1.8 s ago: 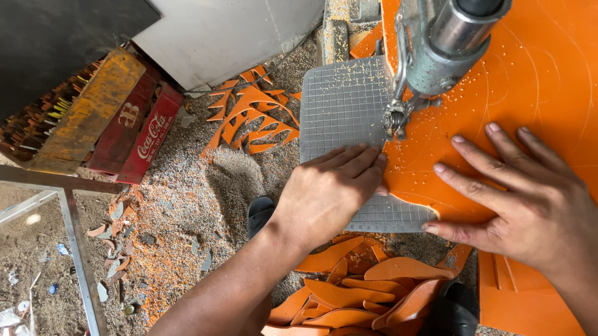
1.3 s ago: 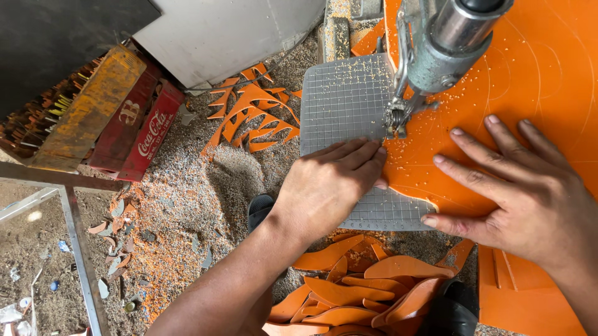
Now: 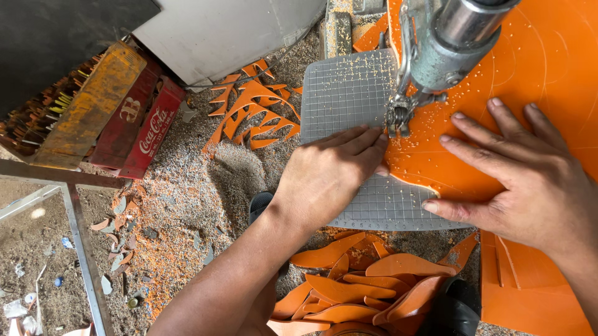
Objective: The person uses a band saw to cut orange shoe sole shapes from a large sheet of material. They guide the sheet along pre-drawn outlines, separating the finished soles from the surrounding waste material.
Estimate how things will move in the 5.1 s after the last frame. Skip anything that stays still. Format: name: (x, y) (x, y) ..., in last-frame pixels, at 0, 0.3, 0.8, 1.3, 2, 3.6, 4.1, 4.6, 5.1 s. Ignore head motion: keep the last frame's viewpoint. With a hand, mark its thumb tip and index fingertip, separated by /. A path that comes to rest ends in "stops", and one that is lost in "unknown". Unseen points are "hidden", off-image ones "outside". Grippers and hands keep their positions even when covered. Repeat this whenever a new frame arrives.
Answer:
large orange sheet with drawn outlines: (548, 71) (573, 73) (583, 72) (588, 69) (580, 62) outside outside outside outside
left hand: (377, 169)/(381, 138) (391, 170)/(396, 142) (396, 168)/(403, 139) (405, 165)/(409, 135) (412, 147)/(415, 120) (461, 164)/(461, 130) (512, 205)/(509, 171) (583, 277)/(564, 214) outside
right hand: (431, 219)/(452, 145) (449, 220)/(469, 147) (458, 220)/(478, 145) (460, 213)/(484, 139) (460, 200)/(482, 126) outside outside unknown

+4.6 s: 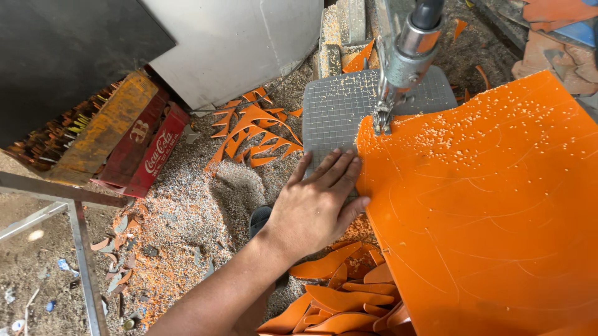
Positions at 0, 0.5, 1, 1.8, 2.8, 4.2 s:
large orange sheet with drawn outlines: (507, 204) (548, 256) (514, 251) (467, 271) (429, 256) (412, 245)
left hand: (365, 200)/(354, 159) (408, 222)/(375, 166) (395, 226)/(371, 172) outside/(391, 291) (292, 262)/(314, 218) (432, 324)/(426, 316)

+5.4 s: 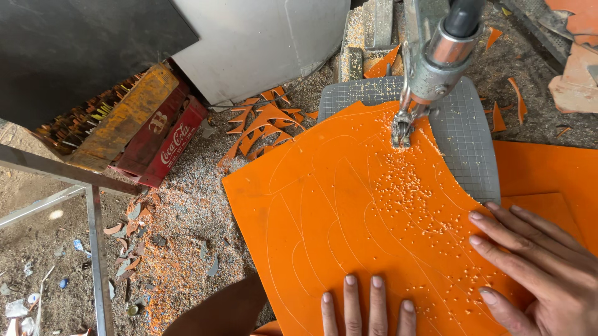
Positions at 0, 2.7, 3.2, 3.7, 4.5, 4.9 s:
large orange sheet with drawn outlines: (357, 228) (370, 161) (372, 145) (377, 138) (383, 129) (389, 126)
right hand: (482, 281)/(483, 237) (468, 178)/(470, 165) (471, 171)/(467, 157) (470, 171)/(471, 148) (469, 161)/(472, 151) (475, 159)/(475, 149)

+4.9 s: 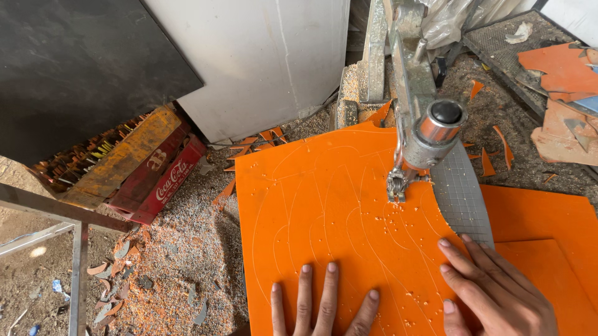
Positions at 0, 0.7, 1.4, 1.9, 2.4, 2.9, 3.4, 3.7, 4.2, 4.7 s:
large orange sheet with drawn outlines: (341, 230) (347, 229) (349, 229) (361, 250) (362, 254) (370, 261) (372, 263) (380, 256) (390, 249) (402, 246)
left hand: (369, 320)/(372, 283) outside/(369, 274) outside/(368, 276) outside/(385, 317) outside/(389, 328) outside outside outside outside/(381, 332) outside/(385, 331)
right hand: (456, 289)/(455, 270) (449, 291)/(445, 270) outside/(439, 258) outside/(488, 307) outside/(504, 322) outside/(525, 334) outside outside outside outside

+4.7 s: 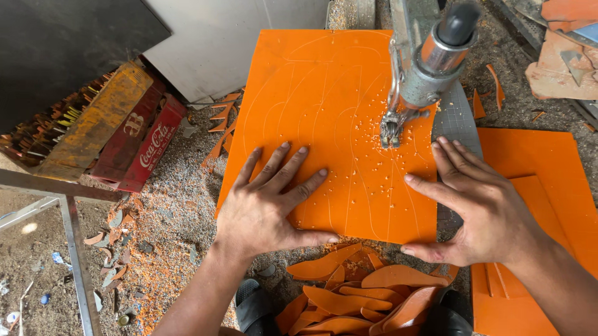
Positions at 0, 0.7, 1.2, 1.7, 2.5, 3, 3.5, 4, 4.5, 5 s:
large orange sheet with drawn outlines: (333, 125) (332, 118) (331, 110) (332, 98) (329, 87) (334, 83) (338, 82) stops
left hand: (336, 242)/(323, 172) (328, 243)/(316, 167) (320, 238)/(310, 158) (312, 232)/(305, 148) (303, 223)/(299, 134) (302, 219)/(299, 127) (307, 218)/(305, 125) (307, 214)/(306, 123) (308, 212)/(307, 120) (311, 209)/(310, 117)
right hand: (405, 249)/(411, 177) (402, 258)/(411, 180) (395, 256)/(409, 178) (386, 255)/(404, 177) (377, 258)/(402, 178) (381, 254)/(420, 180) (384, 253)/(425, 185) (383, 248)/(428, 182) (384, 247)/(427, 183) (386, 249)/(430, 187)

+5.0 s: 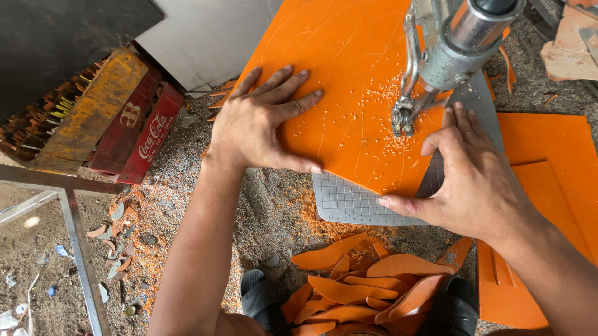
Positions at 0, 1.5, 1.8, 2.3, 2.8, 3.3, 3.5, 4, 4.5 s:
right hand: (389, 207)/(429, 151) (395, 199)/(439, 144) (394, 197)/(440, 139) (396, 192)/(437, 127) (400, 189)/(435, 127) (398, 186)/(434, 111) (398, 186)/(428, 107) (399, 185)/(439, 95) (398, 182)/(432, 82)

